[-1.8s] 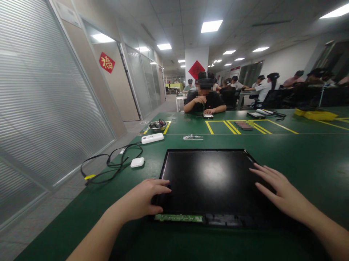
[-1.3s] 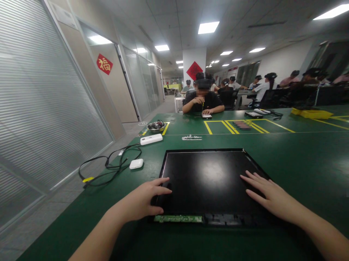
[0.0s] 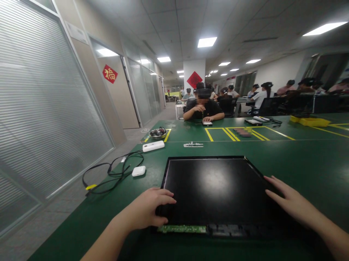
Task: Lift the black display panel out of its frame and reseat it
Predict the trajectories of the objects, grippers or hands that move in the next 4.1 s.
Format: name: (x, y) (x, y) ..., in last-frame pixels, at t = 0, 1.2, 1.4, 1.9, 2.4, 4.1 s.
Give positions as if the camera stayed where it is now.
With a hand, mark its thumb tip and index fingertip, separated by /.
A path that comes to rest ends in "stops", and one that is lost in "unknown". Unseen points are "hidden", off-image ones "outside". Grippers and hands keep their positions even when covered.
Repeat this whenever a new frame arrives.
black display panel: (218, 188) (218, 188) (218, 188) (218, 188) (216, 186) (213, 182)
left hand: (164, 226)/(178, 206) (167, 197)/(174, 191) (165, 193)/(167, 180) (161, 190)/(163, 184) (163, 184)/(169, 178) (169, 182)/(170, 170)

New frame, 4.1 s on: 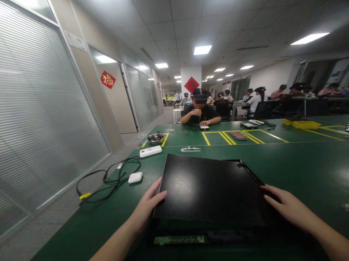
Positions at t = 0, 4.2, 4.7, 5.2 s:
black display panel: (209, 187) hidden (293, 168) (246, 163)
left hand: (165, 188)/(167, 175) (168, 207)/(175, 200) (168, 206)/(175, 199) (158, 182)/(160, 176)

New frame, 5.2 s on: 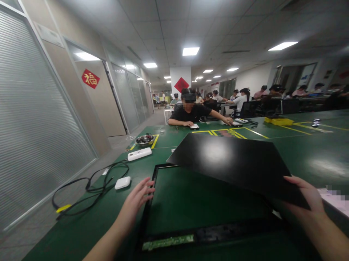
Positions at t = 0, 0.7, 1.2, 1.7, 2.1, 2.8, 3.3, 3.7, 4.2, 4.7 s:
black display panel: (232, 159) (185, 191) (193, 189) (199, 190) (198, 187) (199, 188) (199, 189) (201, 189) stops
left hand: (147, 185)/(150, 180) (134, 184)/(136, 176) (145, 187)/(144, 179) (150, 188)/(151, 179) (147, 189)/(149, 175) (155, 194)/(152, 184) (156, 196)/(153, 185) stops
right hand: (280, 179)/(276, 172) (249, 185)/(241, 177) (256, 178)/(250, 174) (256, 177)/(253, 175) (257, 177)/(252, 176) (257, 183)/(254, 180) (253, 183)/(252, 183) (253, 186)/(253, 187) stops

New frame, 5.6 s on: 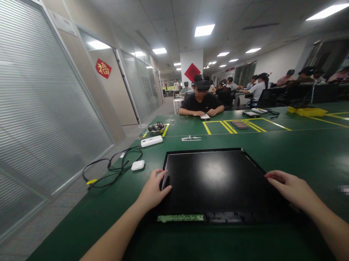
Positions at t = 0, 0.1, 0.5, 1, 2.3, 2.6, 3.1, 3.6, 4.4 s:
left hand: (171, 187)/(170, 175) (171, 188)/(171, 176) (170, 208)/(172, 202) (163, 214)/(169, 213) (164, 213)/(168, 215) (168, 195)/(175, 189) (173, 187)/(171, 173) (174, 189)/(172, 174) (164, 181)/(160, 168)
right hand: (268, 178)/(266, 179) (268, 178)/(266, 179) (268, 178)/(266, 179) (268, 179)/(266, 180) (267, 179)/(263, 180) (266, 179)/(263, 178) (246, 184)/(242, 172) (249, 185)/(244, 177) (256, 170)/(252, 172)

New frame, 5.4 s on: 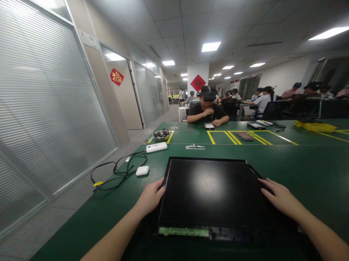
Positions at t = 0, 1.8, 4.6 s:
left hand: (166, 187)/(173, 178) (171, 183)/(172, 182) (170, 192)/(173, 188)

